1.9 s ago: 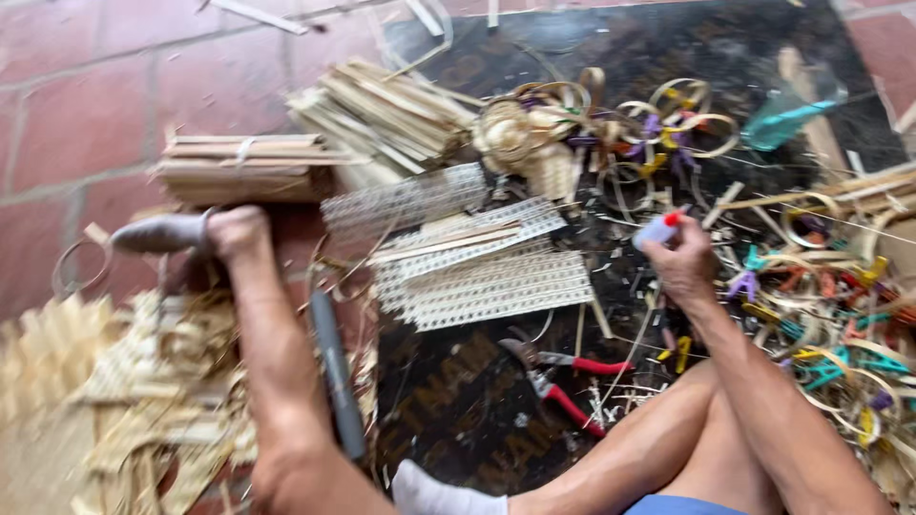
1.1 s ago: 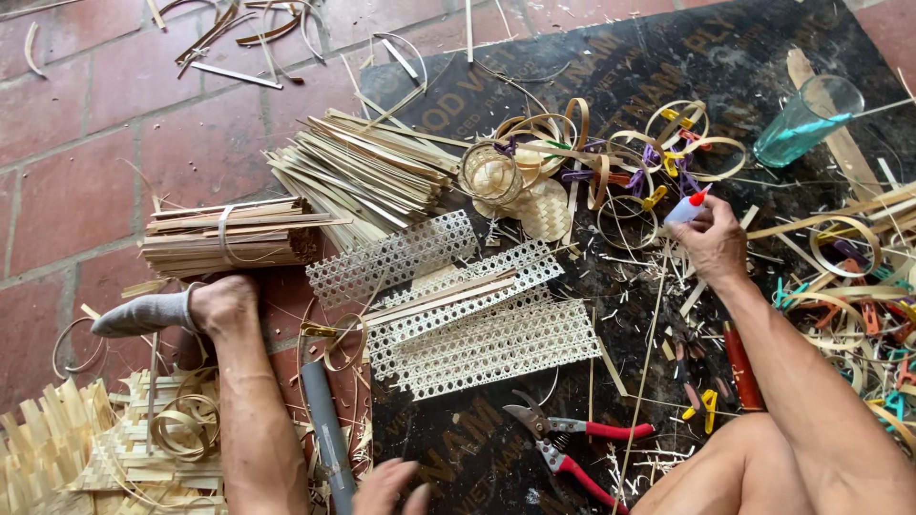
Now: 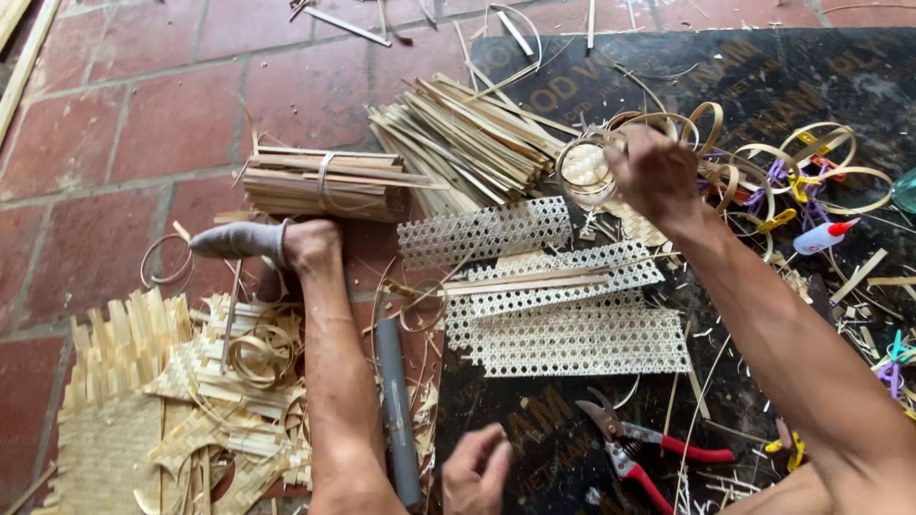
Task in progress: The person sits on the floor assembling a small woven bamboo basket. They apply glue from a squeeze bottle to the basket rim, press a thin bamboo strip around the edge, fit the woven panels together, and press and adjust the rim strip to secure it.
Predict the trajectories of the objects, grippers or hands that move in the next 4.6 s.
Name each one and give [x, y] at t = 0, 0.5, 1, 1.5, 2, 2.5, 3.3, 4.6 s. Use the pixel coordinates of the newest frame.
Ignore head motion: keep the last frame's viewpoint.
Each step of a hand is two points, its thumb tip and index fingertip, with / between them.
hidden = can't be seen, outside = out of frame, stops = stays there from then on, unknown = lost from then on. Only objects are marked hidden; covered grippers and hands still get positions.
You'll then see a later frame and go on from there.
small cylindrical woven basket: [588, 169] outside outside outside outside outside outside outside
purple clothespin: hidden [646, 424] [720, 391] stops
left hand: [502, 445]/[501, 429] [520, 500]/[516, 478] outside outside outside/[531, 508] outside outside outside
right hand: [602, 144]/[621, 144] [634, 440]/[635, 425] outside outside outside outside outside outside

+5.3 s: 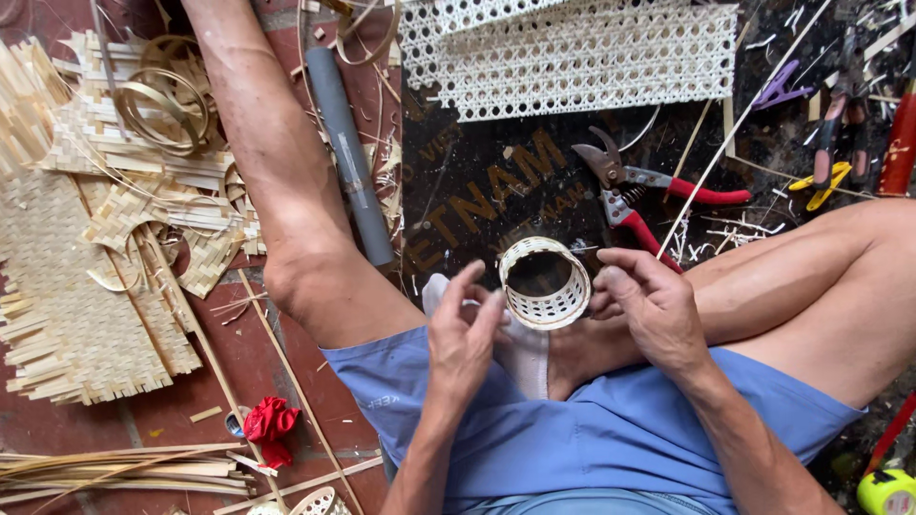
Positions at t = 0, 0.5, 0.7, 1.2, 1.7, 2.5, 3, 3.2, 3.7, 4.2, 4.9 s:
small cylindrical woven basket: [545, 283] [541, 278] [542, 275] [531, 268] [527, 264] [529, 284] stops
round woven bamboo disc: hidden hidden hidden hidden outside [531, 297] [522, 299] [522, 300] [523, 296] stops
left hand: [502, 297]/[487, 266] [503, 309]/[503, 285] [516, 306]/[503, 274] [493, 284]/[475, 255] [488, 274]/[483, 256] [490, 304]/[490, 274] [492, 313]/[486, 271] [505, 320]/[486, 268] [511, 303]/[490, 264] [511, 319]/[485, 261] [517, 319]/[494, 261]
right hand: [604, 279]/[595, 260] [566, 320]/[575, 306] [556, 333]/[561, 312] outside outside [569, 305]/[568, 278] [536, 308]/[549, 257] [538, 303]/[539, 255] [528, 297]/[538, 246] [524, 318]/[540, 244] [525, 306]/[546, 247]

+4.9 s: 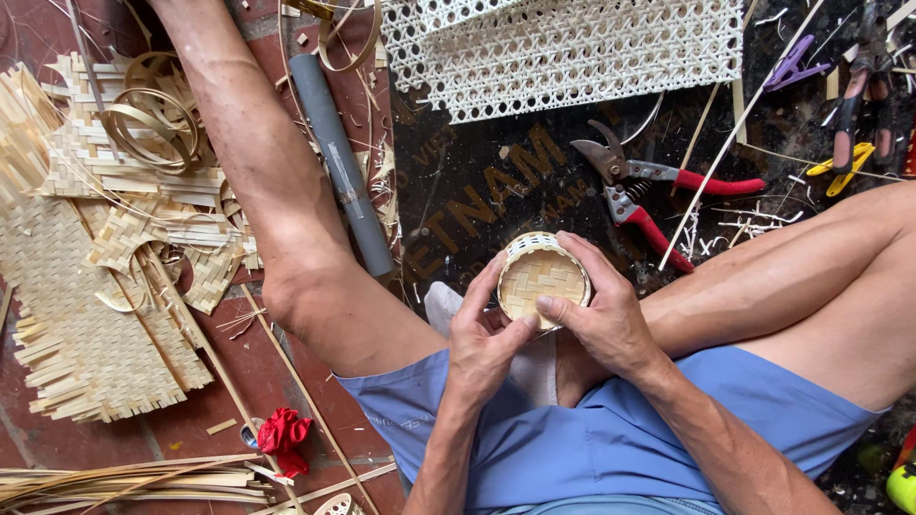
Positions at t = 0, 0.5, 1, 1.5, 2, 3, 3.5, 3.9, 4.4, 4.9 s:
small cylindrical woven basket: [542, 280] [542, 274] [538, 275] [543, 281] [554, 284] [565, 299] [587, 339] [611, 360] [628, 360] [603, 337]
round woven bamboo disc: [544, 288] [542, 283] [539, 283] [544, 290] [556, 292] [569, 309] hidden hidden hidden [615, 383]
left hand: [534, 315]/[506, 255] [537, 310]/[500, 258] [537, 303]/[502, 257] [518, 310]/[506, 262] [522, 291]/[512, 257] [535, 310]/[526, 275] [575, 398]/[569, 380] [596, 410]/[594, 403] [612, 414]/[613, 407] [577, 383]/[563, 370]
right hand: [541, 301]/[561, 238] [542, 311]/[589, 235] [551, 302]/[571, 236] [569, 290]/[578, 234] [571, 286]/[594, 242] [584, 282]/[570, 257] [624, 394]/[629, 360] [647, 413]/[652, 403] [636, 429]/[654, 411] [647, 380]/[659, 365]

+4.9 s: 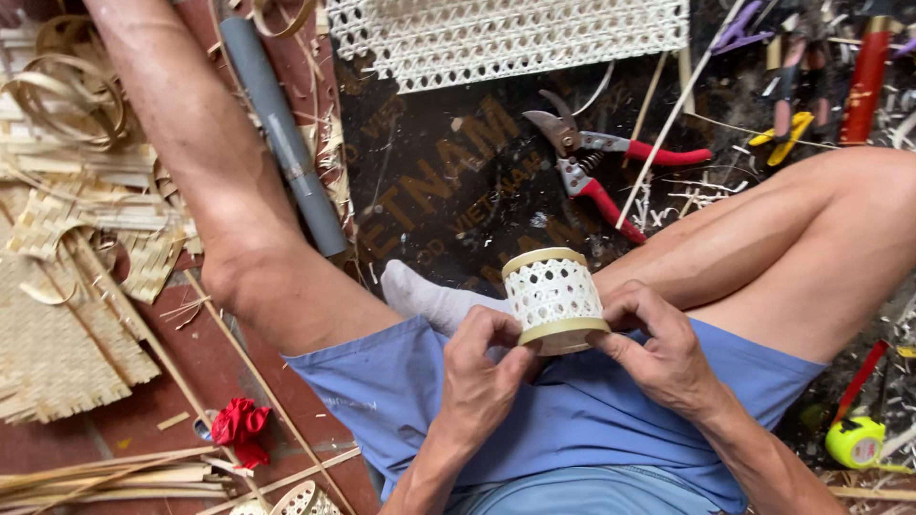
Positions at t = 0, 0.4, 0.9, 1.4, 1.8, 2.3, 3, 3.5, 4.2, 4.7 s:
small cylindrical woven basket: [554, 300] [537, 274] [521, 275] [504, 244] [494, 224] stops
round woven bamboo disc: [565, 343] [542, 285] [524, 282] [504, 247] [495, 229] stops
grey plastic pipe: [282, 137] [282, 137] [282, 137] [282, 137] [282, 137] [282, 137] [154, 212] [226, 172] [299, 156] [299, 156]
thin bamboo strip: hidden hidden hidden hidden hidden hidden hidden [104, 35] [383, 360] [562, 361]
left hand: [529, 346]/[515, 334] [516, 297]/[498, 292] [503, 303]/[483, 290] [486, 279]/[466, 264] [456, 283]/[443, 262] [373, 235]/[363, 226] [137, 220]/[160, 188] [258, 196]/[206, 182] [327, 328]/[341, 313] [359, 376]/[371, 365]
right hand: [597, 341]/[608, 325] [578, 300]/[582, 266] [553, 293]/[561, 263] [530, 279]/[541, 232] [599, 217]/[594, 199] outside [158, 4]/[210, 26] [163, 85]/[172, 80] [560, 369]/[544, 348] [693, 320]/[666, 296]

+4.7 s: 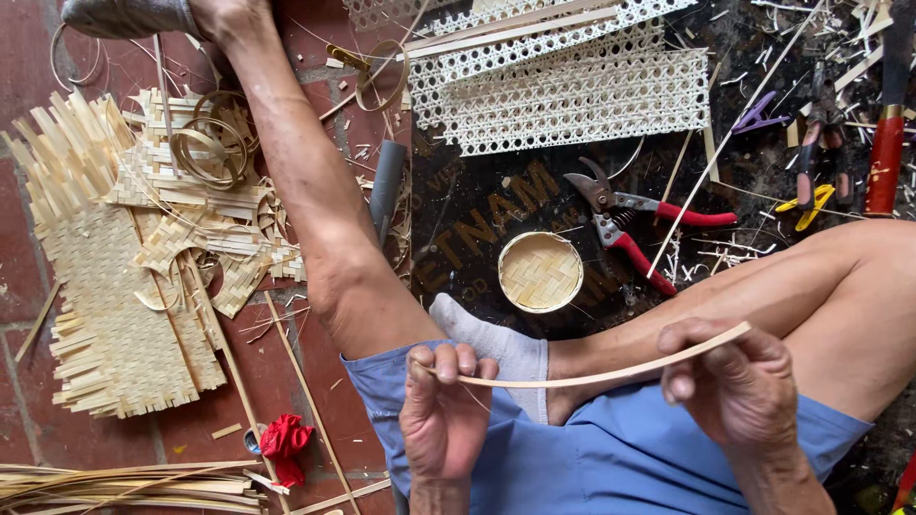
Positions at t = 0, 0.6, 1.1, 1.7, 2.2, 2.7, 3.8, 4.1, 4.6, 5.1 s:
round woven bamboo disc: [541, 273] [541, 273] [540, 272] [535, 273] [531, 275] [533, 272] [534, 272] [534, 294] [535, 294] [533, 281]
thin bamboo strip: [601, 378] [591, 352] [541, 227] [536, 228] [531, 226] [527, 222] [527, 224] [529, 252] [528, 252] [526, 235]
left hand: [414, 373]/[425, 364] [537, 456]/[536, 441] [532, 318]/[542, 299] [533, 298]/[541, 292] [517, 305]/[527, 284] [512, 305]/[517, 287] [513, 308]/[524, 285] [507, 330]/[513, 309] [503, 326]/[506, 302] [516, 324]/[529, 297]
right hand: [731, 353]/[703, 329] [655, 444]/[663, 426] [587, 322]/[573, 299] [582, 312]/[568, 293] [570, 309]/[560, 288] [555, 299]/[541, 278] [554, 292]/[535, 266] [563, 316]/[545, 290] [554, 301]/[548, 281] [554, 303]/[545, 283]

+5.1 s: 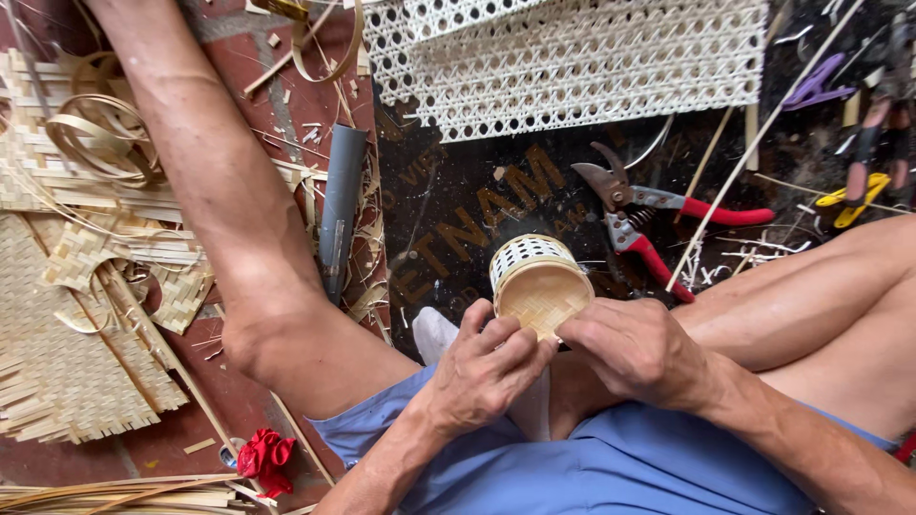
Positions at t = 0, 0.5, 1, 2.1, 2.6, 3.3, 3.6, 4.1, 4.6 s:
small cylindrical woven basket: [541, 286] [539, 295] [529, 271] [545, 280] [536, 272] [525, 258] [524, 257] [523, 263] [519, 267]
round woven bamboo disc: [545, 299] [545, 305] [535, 282] [545, 287] [538, 279] [529, 269] [528, 270] [525, 274] [521, 277]
thin bamboo strip: [544, 263] [542, 262] [530, 240] [544, 240] [535, 236] [524, 229] [524, 231] [522, 236] [517, 237]
left hand: [534, 372]/[550, 343] [522, 379]/[543, 351] [493, 339]/[510, 318] [507, 263]/[515, 252] [530, 341]/[536, 318] [537, 317]/[526, 307] [539, 313]/[528, 307] [537, 328]/[527, 322] [539, 337]/[531, 312]
right hand: [578, 346]/[571, 329] [593, 312]/[557, 277] [568, 307]/[560, 271] [591, 315]/[582, 294] [575, 312]/[584, 292] [594, 313]/[565, 290] [575, 308]/[576, 300] [570, 313]/[595, 310] [583, 302]/[575, 283]

